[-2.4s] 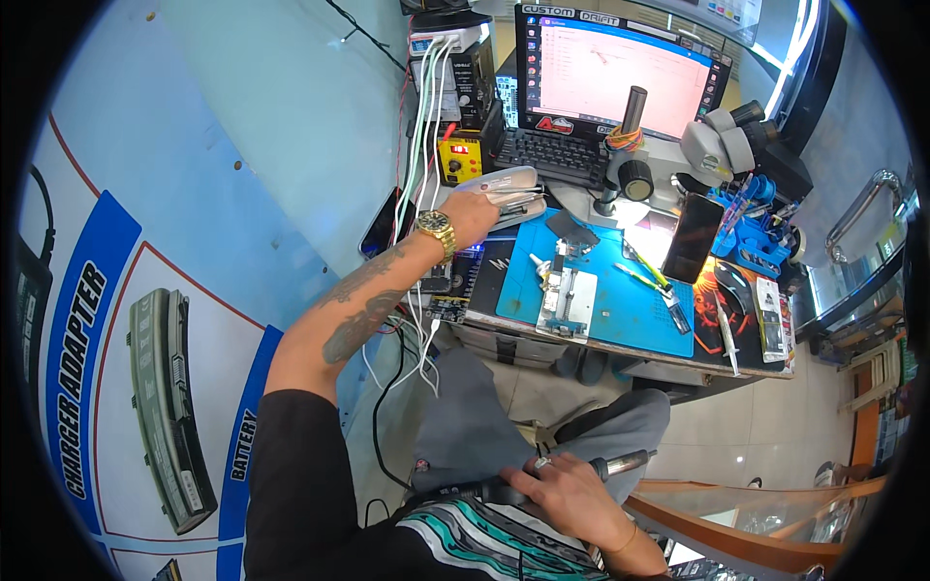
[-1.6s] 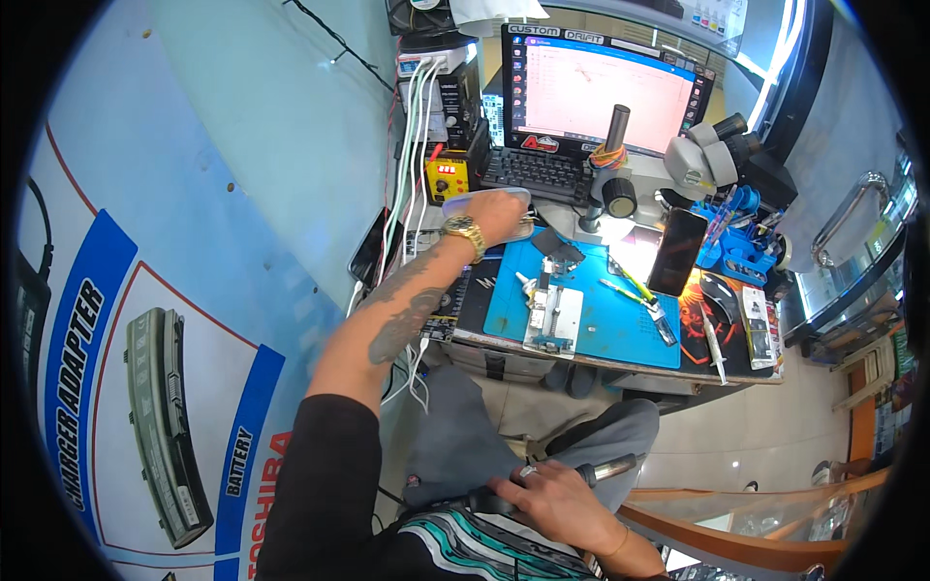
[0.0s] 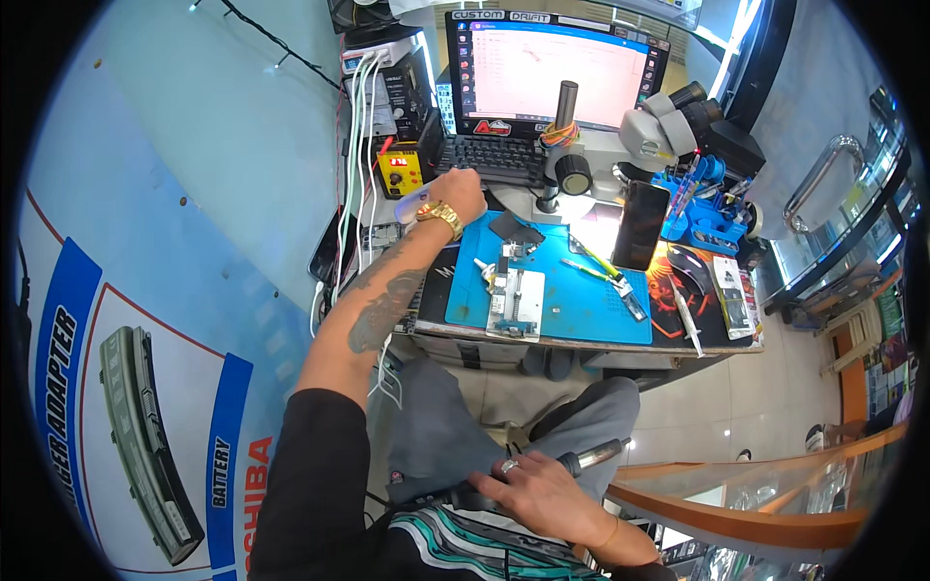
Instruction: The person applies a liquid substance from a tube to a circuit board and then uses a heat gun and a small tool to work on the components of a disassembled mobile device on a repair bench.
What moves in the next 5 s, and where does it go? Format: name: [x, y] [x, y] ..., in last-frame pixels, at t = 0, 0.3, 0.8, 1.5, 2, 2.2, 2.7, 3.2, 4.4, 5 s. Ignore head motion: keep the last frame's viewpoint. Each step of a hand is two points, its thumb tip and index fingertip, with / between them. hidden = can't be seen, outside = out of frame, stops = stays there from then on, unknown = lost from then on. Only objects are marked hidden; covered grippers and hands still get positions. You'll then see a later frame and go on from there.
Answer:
black hot air gun: [535, 476] [542, 475] [512, 449] [518, 456] [523, 458] [522, 461] [512, 472] [519, 419] [501, 247] [522, 215]
left hand: [476, 193]/[470, 190] [467, 164]/[464, 160] [419, 105]/[419, 107] [434, 166]/[409, 142] [433, 157]/[406, 134] [431, 153]/[408, 134] [426, 156]/[416, 140] [334, 449]/[365, 453] [508, 410]/[519, 402] [491, 395]/[500, 389]
right hand: [507, 496]/[477, 477] [503, 497]/[474, 478] [487, 473]/[460, 425] [496, 472]/[477, 435] [502, 477]/[485, 441] [501, 486]/[479, 445] [492, 489]/[472, 454] [507, 439]/[510, 400] [475, 257]/[530, 163] [533, 194]/[539, 152]

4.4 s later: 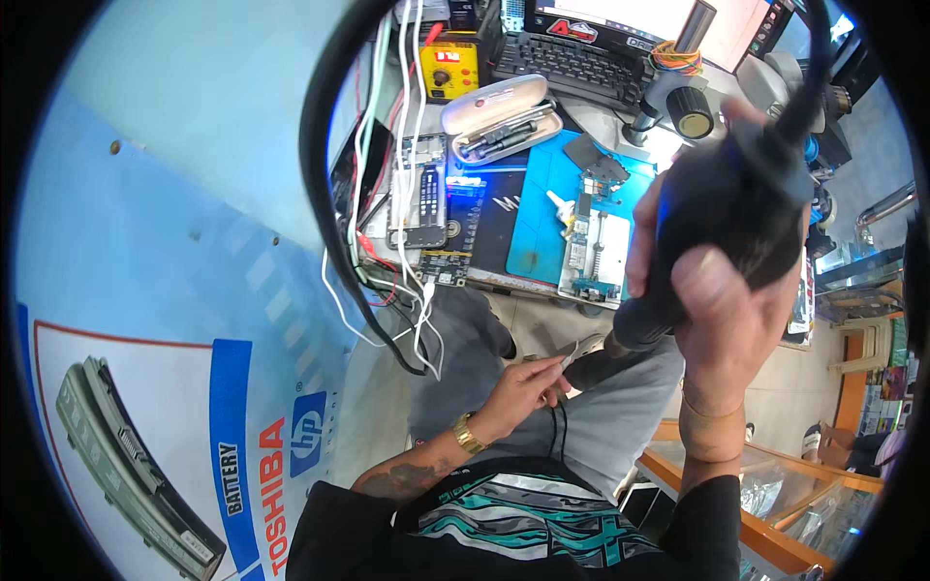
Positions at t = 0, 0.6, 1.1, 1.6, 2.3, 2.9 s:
black hot air gun: [705, 240] [661, 159] [672, 161] [666, 167] [686, 181] [678, 188]
curved metal tweezers: [558, 366] [558, 355] [568, 354] [562, 355] [572, 349] [566, 355]
right hand: [713, 282]/[725, 99] [709, 143]/[680, 76] [721, 143]/[678, 84] [728, 148]/[675, 97] [763, 120]/[667, 111] [757, 125]/[666, 120]

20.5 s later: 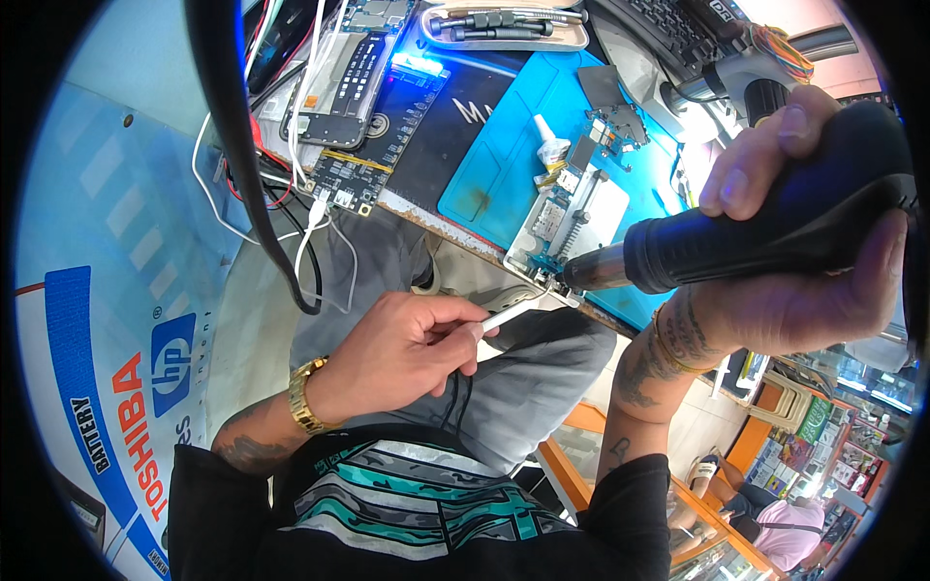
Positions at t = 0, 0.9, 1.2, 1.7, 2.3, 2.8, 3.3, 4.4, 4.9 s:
black hot air gun: [773, 225] [767, 225] [775, 227] [763, 223] [712, 209] [611, 162] [616, 161] [752, 205] [757, 213]
curved metal tweezers: [500, 318] [500, 318] [501, 317] [500, 318] [488, 312] [477, 305] [478, 307] [497, 315] [504, 313]
left hand: [472, 331]/[491, 332] [475, 331]/[491, 331] [475, 331]/[491, 334] [474, 330]/[491, 334] [464, 327]/[479, 327] [452, 324]/[469, 321] [452, 323]/[467, 322] [473, 332]/[485, 333] [477, 329]/[492, 330]
right hand: [905, 262]/[835, 108] [906, 259]/[820, 116] [906, 262]/[831, 117] [904, 244]/[809, 115] [820, 240]/[744, 152] [702, 194]/[641, 150] [689, 194]/[632, 147] [880, 232]/[815, 116] [894, 223]/[825, 99]

